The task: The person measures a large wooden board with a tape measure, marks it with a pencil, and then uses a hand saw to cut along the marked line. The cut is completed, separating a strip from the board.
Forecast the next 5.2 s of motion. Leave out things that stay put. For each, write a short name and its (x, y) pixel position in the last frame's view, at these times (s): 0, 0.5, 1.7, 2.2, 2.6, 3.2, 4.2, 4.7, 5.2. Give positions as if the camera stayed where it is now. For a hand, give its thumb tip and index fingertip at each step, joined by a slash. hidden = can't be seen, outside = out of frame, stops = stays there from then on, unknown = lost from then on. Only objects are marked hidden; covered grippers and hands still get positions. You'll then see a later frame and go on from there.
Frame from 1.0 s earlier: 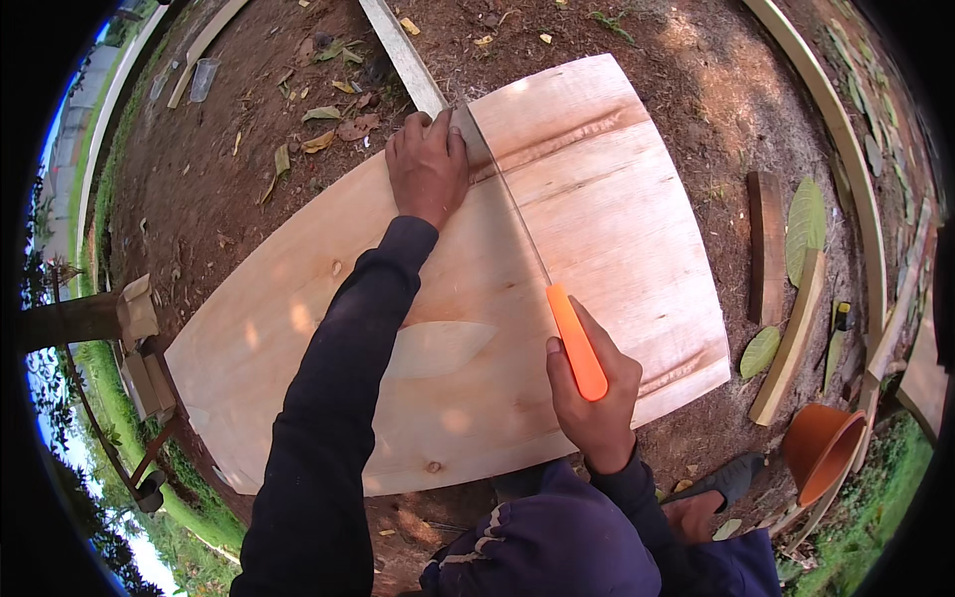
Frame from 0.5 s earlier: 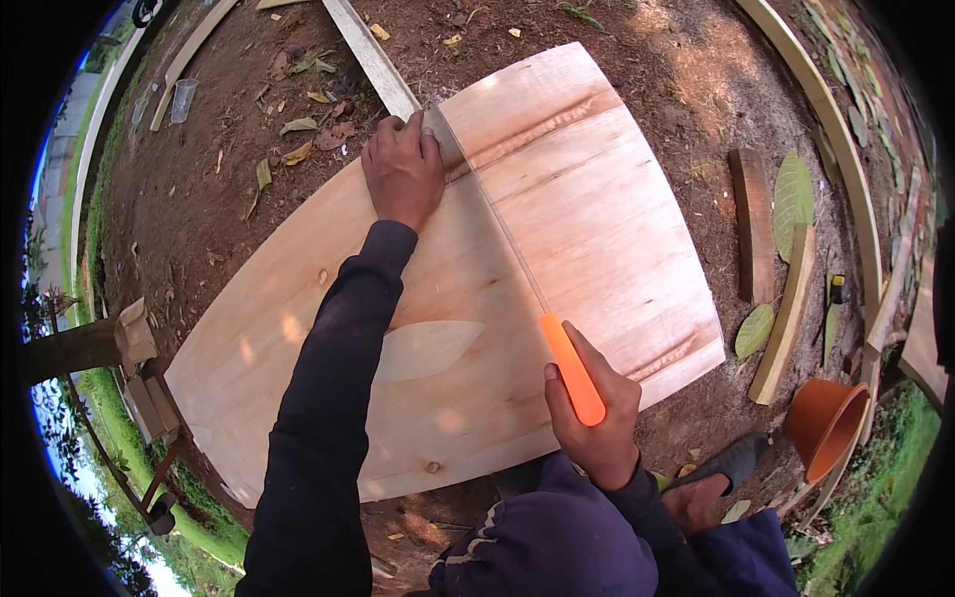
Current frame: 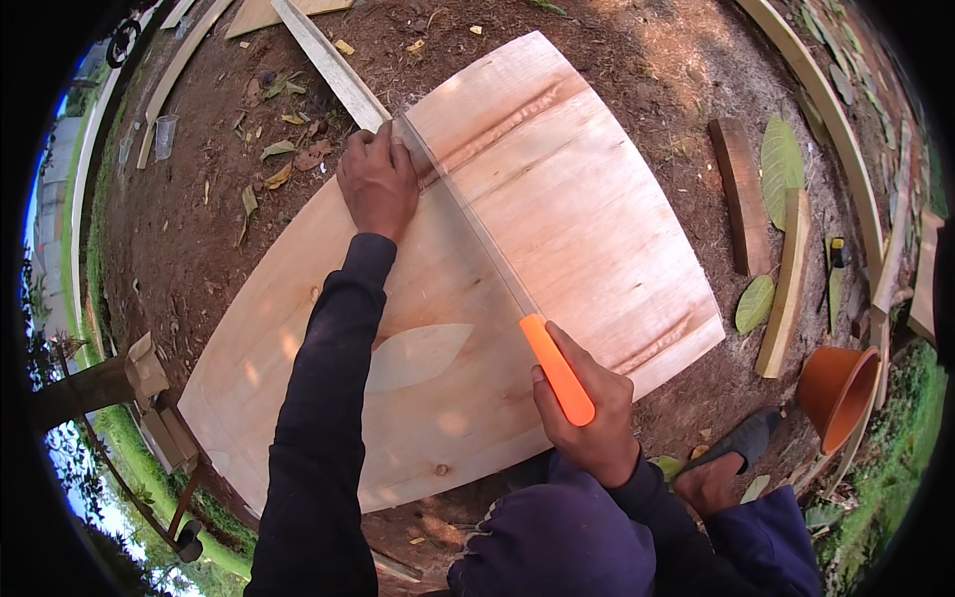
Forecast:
hand saw with orange handle: (525, 310) (536, 321) (484, 213) (488, 230) (470, 196) (484, 221) (488, 244) (533, 298) (510, 259)
large plywood board: (460, 278) (460, 278) (460, 278) (460, 278) (460, 278) (460, 278) (423, 248) stops
left hand: (398, 141)/(388, 124) (396, 138)/(387, 122) (406, 136)/(395, 119) (405, 139)/(393, 123) (403, 133)/(393, 117) (405, 160)/(382, 135) (473, 440)/(479, 401) (417, 208)/(390, 175) (421, 184)/(399, 150)
right hand: (532, 355)/(540, 306) (534, 369)/(547, 317) (502, 283)/(506, 227) (501, 293)/(510, 238) (481, 255)/(491, 202) (493, 272)/(503, 226) (503, 305)/(515, 253) (547, 367)/(557, 311) (526, 326)/(532, 268)

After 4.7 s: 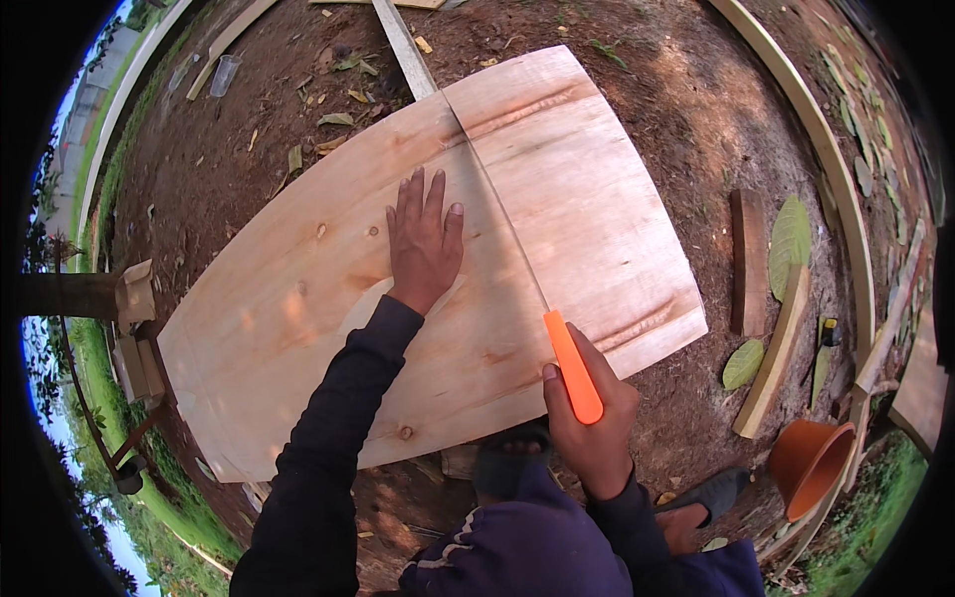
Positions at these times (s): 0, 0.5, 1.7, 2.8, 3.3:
hand saw with orange handle: (549, 309) (535, 271) (514, 217) (563, 326) (542, 317)
left hand: (456, 211)/(438, 174) (464, 191)/(451, 155) (470, 184)/(458, 151) (465, 193)/(454, 156) (463, 190)/(452, 157)
right hand: (549, 373)/(568, 325) (537, 333)/(553, 283) (518, 283)/(530, 236) (567, 379)/(580, 333) (541, 378)/(561, 323)

